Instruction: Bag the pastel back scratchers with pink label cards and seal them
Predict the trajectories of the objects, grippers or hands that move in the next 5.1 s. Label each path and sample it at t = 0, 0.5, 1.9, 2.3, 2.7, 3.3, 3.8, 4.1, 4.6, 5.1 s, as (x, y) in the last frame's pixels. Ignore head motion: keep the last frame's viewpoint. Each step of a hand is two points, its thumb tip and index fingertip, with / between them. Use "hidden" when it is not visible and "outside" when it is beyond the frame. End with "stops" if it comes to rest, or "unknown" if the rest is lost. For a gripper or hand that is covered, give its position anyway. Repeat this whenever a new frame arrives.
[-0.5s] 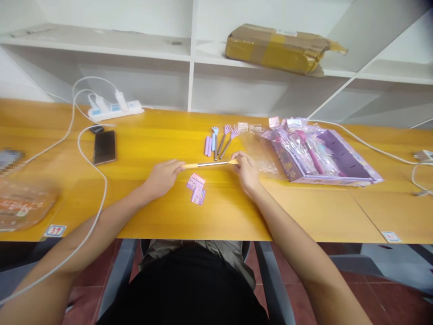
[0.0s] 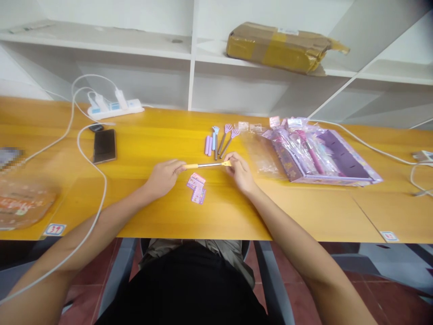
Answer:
yellow telescopic back scratcher: (206, 165) (205, 168) (208, 192) (222, 201) (227, 202) (214, 198) (208, 204) (207, 206) (217, 201) (220, 207)
left hand: (185, 166)/(187, 169) (186, 168)/(188, 172) (121, 183)/(119, 186) (136, 198)/(135, 194) (131, 197)/(135, 194) (178, 204)/(178, 201) (192, 208)/(191, 207) (193, 209)/(190, 209) (131, 199)/(117, 202) (128, 205)/(121, 206)
right hand: (229, 156)/(226, 163) (226, 159)/(222, 165) (317, 202)/(295, 187) (314, 209)/(310, 200) (334, 217)/(329, 206) (256, 202)/(254, 196) (230, 204)/(228, 198) (231, 209)/(223, 204) (322, 212)/(308, 207) (321, 213)/(315, 215)

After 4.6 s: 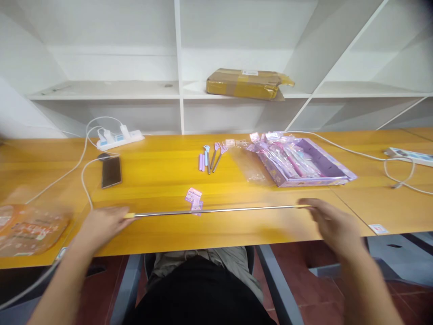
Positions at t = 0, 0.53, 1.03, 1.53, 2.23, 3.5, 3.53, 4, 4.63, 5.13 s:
yellow telescopic back scratcher: (214, 210) (218, 217) (219, 215) (223, 210) (210, 221) (177, 205) (178, 209) (203, 219) (226, 219) (224, 217)
left hand: (138, 216)/(125, 221) (135, 222)/(128, 225) (138, 219)/(134, 226) (151, 216)/(147, 224) (193, 225)/(187, 227) (139, 212)/(138, 217) (141, 214)/(140, 218) (162, 225)/(159, 231) (135, 223)/(134, 227) (138, 223)/(140, 225)
right hand: (306, 211)/(295, 209) (311, 214)/(308, 217) (305, 209)/(303, 211) unknown

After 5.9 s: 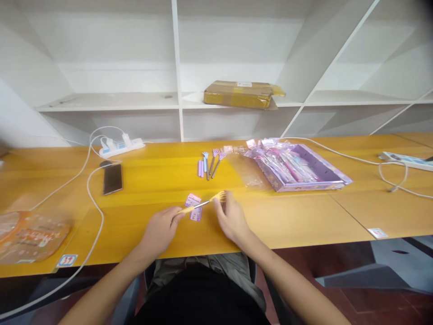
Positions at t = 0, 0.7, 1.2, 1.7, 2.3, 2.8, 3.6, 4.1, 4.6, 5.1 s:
yellow telescopic back scratcher: (202, 204) (188, 174) (193, 177) (202, 179) (226, 166) (200, 184) (195, 190) (182, 181) (177, 179) (176, 178)
clear plastic bag: hidden (244, 166) (225, 146) (187, 191) (156, 171) (143, 169) (158, 172) (148, 167) (155, 173) (154, 172)
left hand: (182, 212)/(183, 217) (190, 189)/(184, 185) (193, 193)/(195, 194) (200, 203)/(199, 207) (179, 180)/(179, 185) (166, 171)/(164, 177) (182, 182)/(181, 186) (172, 175)/(172, 180) (177, 179)/(176, 183) (175, 177)/(174, 182)
right hand: (216, 198)/(218, 197) (241, 171)/(251, 166) (232, 161)/(231, 163) (198, 188)/(199, 191) (225, 169)/(223, 175) (204, 188)/(204, 189) (200, 192)/(201, 194) (201, 191)/(207, 197) stops

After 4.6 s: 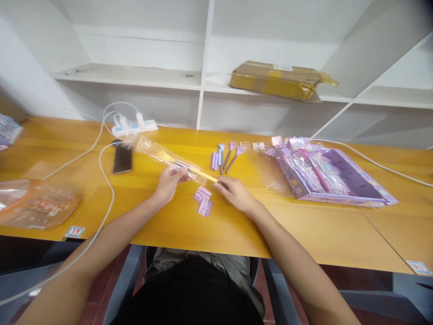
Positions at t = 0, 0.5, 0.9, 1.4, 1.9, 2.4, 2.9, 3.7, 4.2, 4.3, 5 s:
yellow telescopic back scratcher: (188, 168) (188, 166) (184, 171) (182, 169) (181, 169) (188, 173) (189, 168) (188, 170) (191, 169) (190, 169) (203, 182)
clear plastic bag: (166, 158) (165, 156) (172, 160) (180, 167) (181, 166) (186, 171) (187, 165) (187, 166) (189, 165) (188, 165) (203, 177)
left hand: (189, 168)/(186, 171) (188, 166)/(185, 171) (195, 174)/(194, 177) (203, 186)/(201, 185) (196, 175)/(194, 177) (202, 182)/(200, 183) (207, 192)/(205, 189) (206, 194)/(205, 186) (208, 201)/(207, 190) (209, 202)/(206, 190) (209, 215)/(212, 204)
right hand: (213, 184)/(216, 190) (215, 184)/(216, 191) (210, 190)/(212, 192) (210, 191)/(211, 193) (217, 188)/(213, 179) (211, 196)/(207, 197) (207, 198)/(206, 198) (207, 197)/(213, 197) (206, 196)/(208, 202) (206, 195)/(208, 202) (212, 186)/(214, 194)

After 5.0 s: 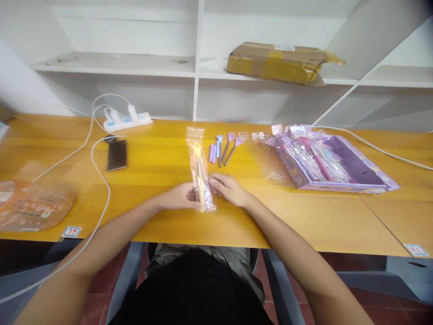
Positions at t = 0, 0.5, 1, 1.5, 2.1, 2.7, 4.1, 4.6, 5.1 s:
yellow telescopic back scratcher: (200, 176) (204, 228) (199, 241) (199, 244) (199, 243) (202, 244) stops
clear plastic bag: (200, 172) (205, 224) (202, 238) (202, 241) (202, 240) (204, 241) stops
pink label card: (206, 201) (206, 201) (206, 201) (205, 196) (213, 193) (209, 176) (205, 184) (210, 176) (207, 184)
left hand: (207, 209)/(210, 199) (202, 190)/(202, 179) (200, 182)/(200, 180) (199, 178)/(195, 181) (197, 178)/(194, 176) (205, 193)/(203, 182) (198, 190)/(209, 174) stops
right hand: (209, 180)/(212, 188) (204, 211)/(206, 215) (209, 181)/(211, 183) (204, 205)/(203, 193) (208, 197)/(214, 194) (213, 178)/(216, 174) (214, 180)/(207, 179) (214, 175)/(218, 177) (212, 182)/(212, 183)

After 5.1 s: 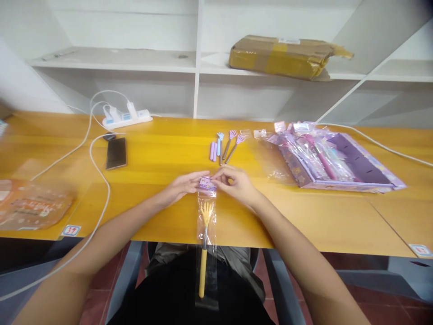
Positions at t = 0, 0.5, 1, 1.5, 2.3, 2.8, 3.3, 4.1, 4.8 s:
yellow telescopic back scratcher: (205, 245) (205, 245) (205, 246) (205, 246) (206, 249) (208, 248) (216, 187) (318, 158) (321, 158)
clear plastic bag: (207, 242) (207, 243) (207, 243) (207, 244) (208, 248) (209, 246) (212, 181) (313, 155) (318, 155)
pink label card: (207, 183) (208, 190) (209, 191) (207, 194) (207, 192) (206, 194) (190, 147) (293, 130) (297, 127)
left hand: (198, 191)/(210, 174) (200, 192)/(212, 175) (202, 191)/(211, 175) (205, 190)/(207, 189) (207, 197)/(206, 194) (206, 212)/(211, 188) (190, 164)/(185, 160) (198, 177)/(196, 173) (208, 151)/(211, 151)
right hand: (212, 181)/(212, 182) (214, 177)/(212, 173) (212, 178)/(213, 181) (209, 186)/(215, 192) (205, 200)/(208, 202) (208, 200)/(206, 199) (213, 192)/(212, 185) (303, 153)/(306, 144) (234, 156)/(233, 157)

